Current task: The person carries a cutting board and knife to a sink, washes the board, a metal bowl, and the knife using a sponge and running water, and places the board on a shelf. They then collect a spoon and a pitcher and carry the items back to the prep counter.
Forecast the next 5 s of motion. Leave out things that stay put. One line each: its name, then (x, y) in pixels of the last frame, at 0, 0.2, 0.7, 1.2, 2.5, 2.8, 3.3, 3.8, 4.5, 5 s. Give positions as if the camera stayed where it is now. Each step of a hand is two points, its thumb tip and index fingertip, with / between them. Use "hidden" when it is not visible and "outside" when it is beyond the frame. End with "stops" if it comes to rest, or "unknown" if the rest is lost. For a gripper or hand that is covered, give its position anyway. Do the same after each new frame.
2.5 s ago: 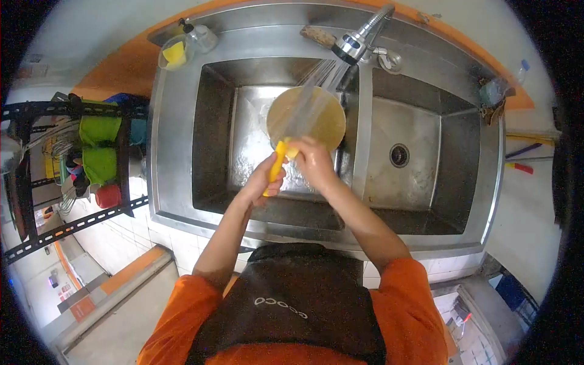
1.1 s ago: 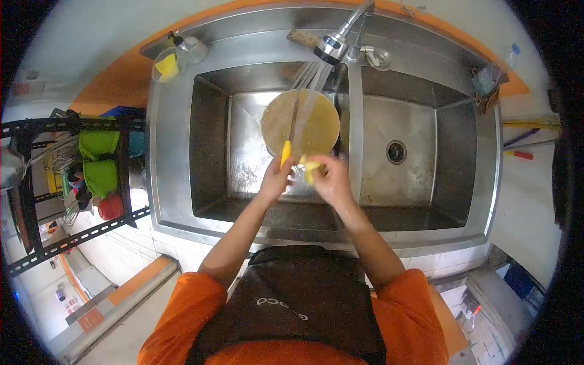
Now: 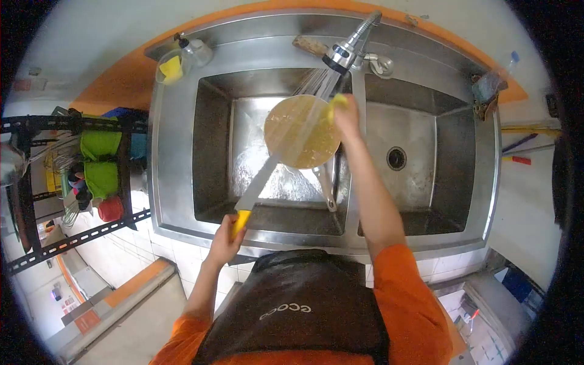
yellow-handled knife: (260, 181) (255, 175) (260, 182) (238, 192) (194, 247) (169, 263) (141, 299) (158, 302) (111, 271) (110, 261)
yellow sponge: (337, 106) (374, 71) (375, 66) (387, 64) (268, 48) stops
left hand: (243, 229)/(236, 218) (243, 227)/(236, 219) (251, 228)/(242, 219) (229, 233)/(220, 220) (201, 282)/(191, 271) (184, 297)/(179, 290) (154, 315)/(156, 312) (162, 305)/(166, 307) (117, 279)/(119, 279) (113, 269)/(117, 268)
right hand: (335, 100)/(340, 95) (364, 73)/(378, 62) (376, 60)/(375, 57) (375, 62)/(378, 54) (284, 138)/(286, 140) (235, 221)/(234, 215) (154, 312)/(152, 307) (160, 267)/(160, 259) (117, 241)/(117, 235) (146, 239)/(151, 237)

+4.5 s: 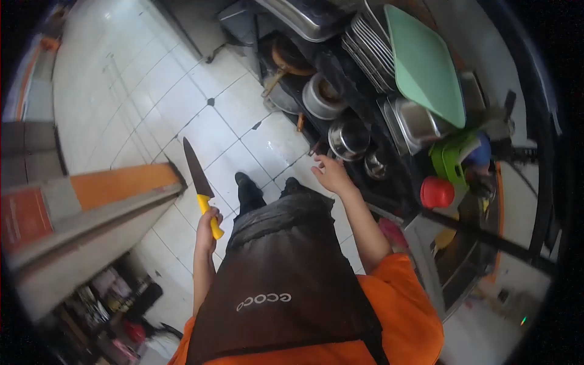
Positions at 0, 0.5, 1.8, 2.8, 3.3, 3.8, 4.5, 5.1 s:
yellow-handled knife: (201, 185) (183, 149) (174, 177) (177, 163) (199, 135) (172, 134) (165, 129) (173, 115)
steel bowl: (349, 139) (349, 139) (349, 138) (347, 129) (261, 143) (228, 136) (208, 140) (217, 131)
left hand: (214, 214)/(217, 216) (182, 170)/(188, 172) (173, 197)/(176, 198) (179, 187)/(181, 187) (199, 154)/(204, 158) (187, 142)/(191, 140) (187, 141)/(191, 137) (196, 132)/(199, 127)
right hand: (315, 172)/(317, 162) (312, 191)/(315, 191) (342, 154)/(340, 157) (351, 153)/(352, 151) (295, 153)/(293, 151) (280, 138)/(281, 130) (486, 190)/(489, 197) (515, 209)/(522, 212)

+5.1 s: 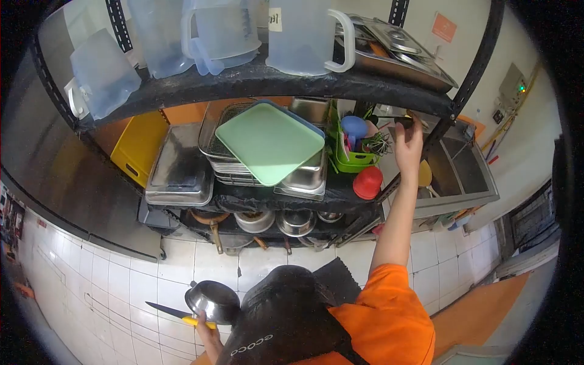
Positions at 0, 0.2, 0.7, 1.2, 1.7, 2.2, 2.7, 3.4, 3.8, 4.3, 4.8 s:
yellow-handled knife: (179, 314) (176, 307) (173, 302) (171, 305) (166, 303) (163, 277) (154, 298) (140, 341) (112, 334) (93, 343) (66, 318)
steel bowl: (214, 302) (212, 297) (213, 297) (211, 300) (207, 297) (212, 292) (197, 307) (158, 334) (121, 325) (95, 333) (73, 315)
black spoon: (404, 123) (414, 147) (300, 218) (252, 270) (227, 267) (204, 241) outside (118, 208) (109, 244) (81, 272) (61, 254)
clear plastic pitcher with label: (303, 36) (303, 36) (303, 36) (303, 36) (303, 36) (303, 36) (297, 26) (140, 202) (121, 260) (90, 278) (67, 259)
left hand: (203, 312)/(202, 309) (201, 308)/(200, 306) (202, 308)/(199, 307) (202, 311)/(197, 312) (199, 309)/(193, 314) (201, 308)/(194, 313) (189, 319)/(184, 323) (156, 343)/(154, 348) (125, 333)/(124, 338) (96, 336)/(97, 341) (72, 315)/(73, 319)
right hand: (401, 124)/(408, 114) (412, 147)/(421, 129) (318, 187)/(304, 183) (243, 255)/(238, 244) (220, 269)/(213, 261) (213, 253)/(209, 243) (336, 19)/(359, 19) (129, 203)/(140, 201) (114, 256)/(115, 249) (84, 274)/(84, 271) (93, 261)/(96, 258)

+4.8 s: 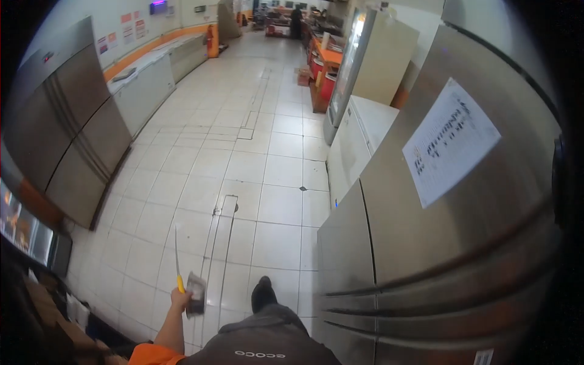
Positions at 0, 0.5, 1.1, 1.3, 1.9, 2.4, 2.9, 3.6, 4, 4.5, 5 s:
yellow-handled knife: (178, 263) (190, 237) (220, 113) (229, 112) (253, 80) (291, 42) (332, 55) (332, 60) (338, 56) (349, 52) (361, 53)
steel bowl: (195, 295) (207, 191) (226, 118) (233, 116) (256, 80) (296, 44) (327, 46) (333, 55) stops
black spoon: (318, 276) (317, 185) (323, 143) (324, 134) (317, 74) hidden hidden (340, 60) (333, 56) stops
clear plastic pitcher with label: (309, 290) (310, 193) (312, 117) (311, 101) (311, 70) (344, 57) (351, 60) stops
left hand: (192, 293)/(186, 293) (198, 242)/(190, 245) (227, 111)/(223, 112) (235, 108)/(230, 110) (258, 75)/(254, 76) (295, 40)/(294, 39) (322, 42)/(324, 41) (328, 49)/(329, 49) (329, 45)/(329, 46) (333, 44)/(336, 43) (330, 43)/(333, 43)
right hand: (321, 357)/(326, 355) (312, 186)/(316, 187) (312, 162)/(315, 164) (318, 130)/(321, 132) (316, 68)/(315, 68) (340, 57)/(340, 56) (348, 60)/(346, 59) (340, 57)/(338, 56) (333, 51)/(334, 52) (337, 42)/(338, 43) (355, 49)/(355, 50)

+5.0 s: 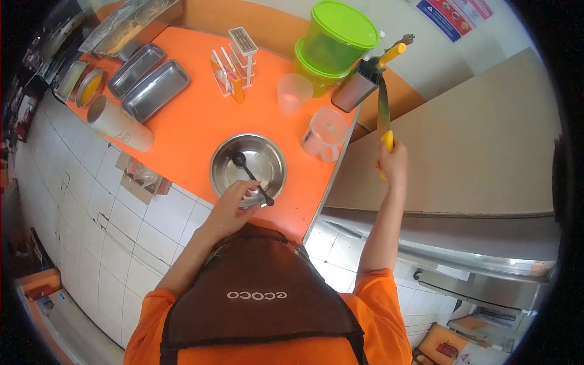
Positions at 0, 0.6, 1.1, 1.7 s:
yellow-handled knife: (384, 119) (401, 89) (383, 68) (383, 68)
paper towel roll: (120, 123) (120, 123) (121, 123) (135, 207)
left hand: (258, 207)/(257, 185) (233, 207)/(229, 186) (109, 132)/(90, 127) (134, 227)/(122, 236)
right hand: (383, 141)/(385, 143) (433, 95)/(438, 81) (432, 58)/(434, 55) (182, 211)/(176, 191)

